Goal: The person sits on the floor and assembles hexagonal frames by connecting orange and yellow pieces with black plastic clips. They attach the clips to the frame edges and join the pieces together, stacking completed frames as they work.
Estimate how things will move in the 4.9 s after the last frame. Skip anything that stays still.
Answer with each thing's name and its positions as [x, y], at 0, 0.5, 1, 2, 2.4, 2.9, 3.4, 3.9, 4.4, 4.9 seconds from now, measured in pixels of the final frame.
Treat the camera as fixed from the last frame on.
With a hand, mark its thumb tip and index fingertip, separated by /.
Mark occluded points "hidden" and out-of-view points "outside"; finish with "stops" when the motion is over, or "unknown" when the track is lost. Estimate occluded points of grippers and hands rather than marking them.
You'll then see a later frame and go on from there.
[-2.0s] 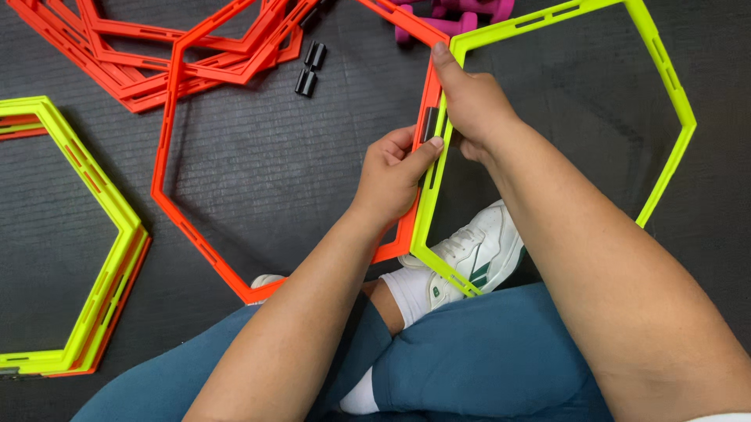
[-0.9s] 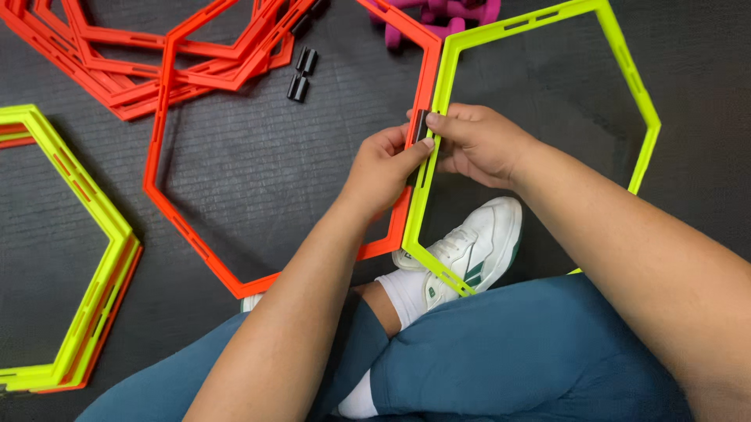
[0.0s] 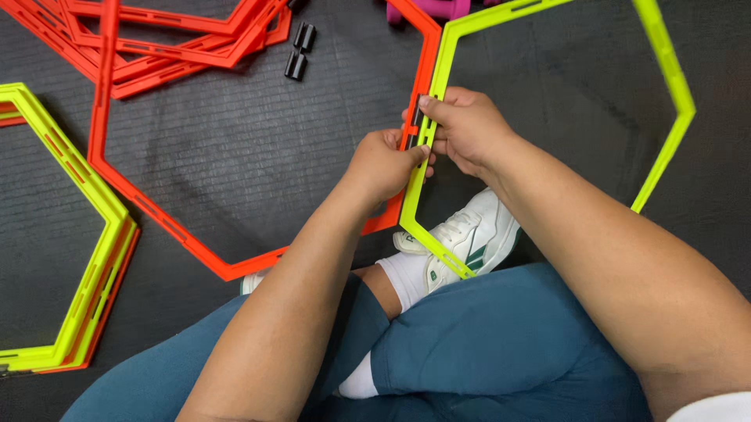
orange hexagonal frame: [268, 100] [235, 81] [259, 88] [294, 100] [296, 97] [289, 105] [261, 88] [225, 111] [205, 60] [230, 127]
yellow hexagonal frame: [544, 127] [542, 133] [536, 133] [541, 123] [549, 120] [537, 131] [542, 96] [537, 27] outside [507, 24]
left hand: [436, 148]/[431, 147] [429, 147]/[427, 157] [433, 137]/[424, 123] [438, 134]/[443, 95] [429, 114]/[443, 111] [434, 131]/[428, 101] [417, 106]/[403, 76] [368, 104]/[354, 86] [330, 52]/[319, 45] [343, 65]/[330, 60]
right hand: [419, 99]/[414, 98] [456, 39]/[434, 69] [430, 93]/[421, 76] [449, 21]/[447, 48] [459, 0]/[458, 60] [440, 52]/[432, 69] [395, 219]/[414, 229] [381, 178]/[398, 190] [358, 147]/[372, 158] [365, 168]/[380, 177]

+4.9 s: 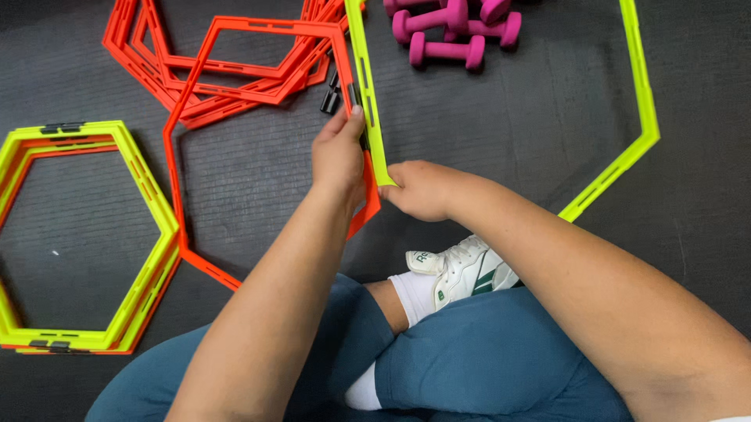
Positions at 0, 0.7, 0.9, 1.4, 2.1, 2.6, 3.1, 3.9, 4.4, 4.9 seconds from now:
orange hexagonal frame: [270, 150] [272, 156] [274, 157] [265, 140] [280, 156] [276, 148] [284, 151] [285, 137] [272, 137] [292, 148]
yellow hexagonal frame: [505, 64] [502, 105] [505, 113] [561, 77] [563, 81] [560, 83] [509, 113] [550, 99] [562, 98] [508, 118]
left hand: [364, 101]/[355, 97] [380, 115]/[376, 106] [386, 120]/[381, 108] [396, 126]/[392, 116] [396, 128]/[399, 123] [393, 129]/[394, 124] [396, 123]/[399, 118] [413, 127]/[408, 124] [410, 131]/[406, 129] [415, 124]/[408, 116]
right hand: [378, 187]/[394, 196] [397, 188]/[410, 209] [402, 194]/[415, 214] [402, 200]/[408, 204] [407, 173]/[405, 191] [405, 171]/[405, 189] [400, 174]/[401, 169] [416, 170]/[420, 178] [416, 171]/[419, 179] [409, 162]/[415, 175]

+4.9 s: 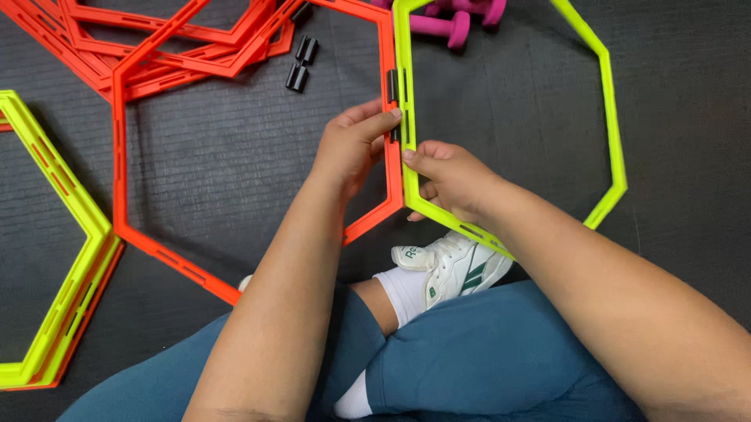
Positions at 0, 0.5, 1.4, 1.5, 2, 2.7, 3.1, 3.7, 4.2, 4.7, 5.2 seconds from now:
orange hexagonal frame: [258, 135] [266, 133] [280, 133] [286, 131] [287, 132] [292, 127] [293, 132] [299, 121] [304, 123] [303, 130] [294, 119]
yellow hexagonal frame: [509, 108] [525, 115] [546, 130] [536, 132] [549, 129] [564, 130] [582, 128] [549, 140] [586, 129] [586, 129] [557, 137]
left hand: [405, 110]/[393, 100] [414, 124]/[419, 109] [424, 129]/[436, 120] [424, 123]/[436, 119] [426, 113]/[427, 98] [426, 116]/[426, 102] [438, 124]/[435, 109] [439, 124]/[441, 102] [447, 124]/[449, 111] stops
right hand: [398, 153]/[404, 168] outside/[410, 17] [432, 19]/[428, 48] [431, 16]/[428, 36] [427, 12]/[429, 49] [431, 22]/[430, 56] [443, 25]/[445, 65] [431, 43]/[448, 69] [468, 16]/[460, 50] [469, 27]/[440, 56] [442, 45]/[430, 65]

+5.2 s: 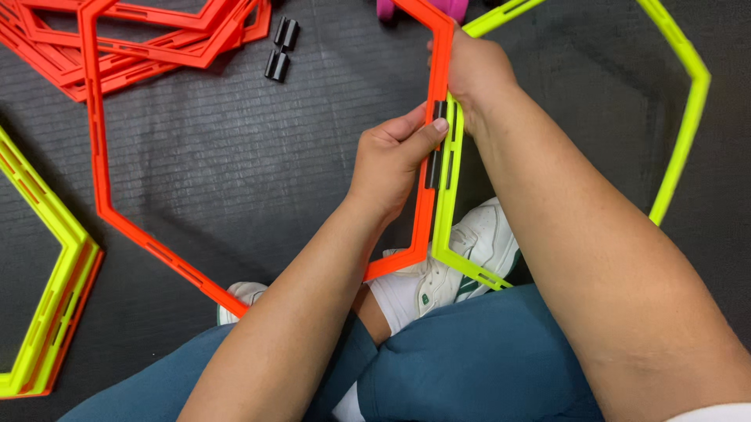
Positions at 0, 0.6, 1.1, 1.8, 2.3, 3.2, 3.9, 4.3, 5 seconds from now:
orange hexagonal frame: [270, 120] [285, 119] [296, 133] [299, 109] [303, 114] [306, 122] [319, 133] [323, 130] [308, 124]
yellow hexagonal frame: [569, 131] [564, 133] [580, 144] [622, 141] [636, 130] [593, 143] [614, 150] [606, 142] [601, 139]
left hand: [445, 124]/[449, 102] [443, 121]/[449, 98] [459, 174]/[449, 164] [470, 173]/[464, 169] [463, 147]/[467, 161] [467, 156]/[461, 152] [483, 172]/[488, 167] [480, 173]/[489, 167] [471, 175]/[473, 163]
right hand: [439, 26]/[425, 49] [475, 5]/[437, 44] [448, 112]/[442, 103] [463, 117]/[458, 123] [446, 123]/[450, 131] [463, 110]/[465, 114] [506, 20]/[500, 80] [509, 16]/[502, 73] [472, 114]/[473, 123]

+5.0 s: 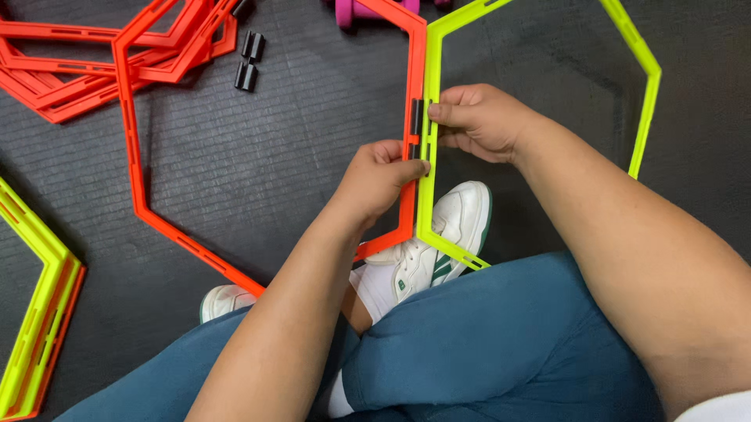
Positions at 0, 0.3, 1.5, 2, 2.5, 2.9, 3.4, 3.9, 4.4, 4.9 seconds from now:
yellow hexagonal frame: [537, 123] [531, 127] [556, 128] [537, 131] [541, 136] [541, 138] [556, 131] [557, 140] [559, 139] [552, 141]
left hand: [429, 166]/[431, 155] [428, 167]/[431, 157] [427, 146]/[431, 134] [430, 170]/[423, 165] [420, 169]/[427, 163] [423, 174]/[428, 170] [436, 194]/[423, 184] [439, 194]/[421, 189] [439, 195]/[426, 192] [434, 180]/[421, 170]
right hand: [422, 109]/[426, 117] [424, 110]/[426, 118] [439, 44]/[439, 100] [428, 86]/[427, 122] [434, 80]/[438, 128] [435, 86]/[430, 133] [420, 115]/[416, 130] [407, 159]/[420, 168] [403, 142]/[414, 163] [415, 152]/[426, 156]

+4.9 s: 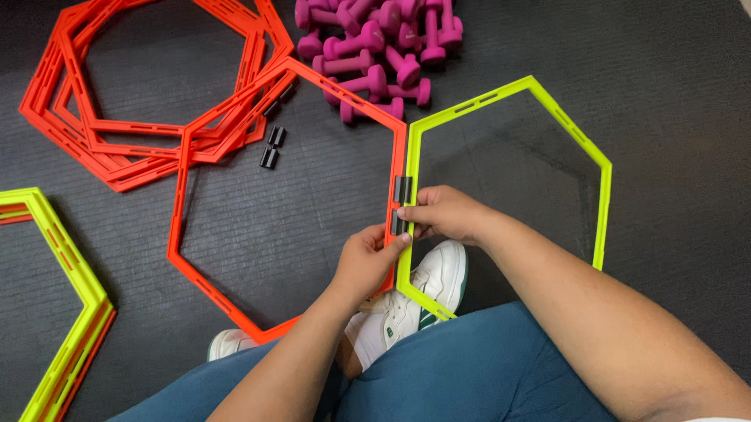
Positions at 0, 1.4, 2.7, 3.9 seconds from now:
orange hexagonal frame: [287, 197] [270, 228] [279, 219] [246, 119]
yellow hexagonal frame: [505, 205] [587, 136] [271, 217] [246, 114]
left hand: [410, 236]/[402, 229] [400, 285]/[390, 255] [385, 415]/[364, 381] [99, 214]/[106, 226]
right hand: [396, 214]/[406, 218] [702, 218]/[722, 210] [374, 194]/[376, 205] [419, 179]/[419, 170]

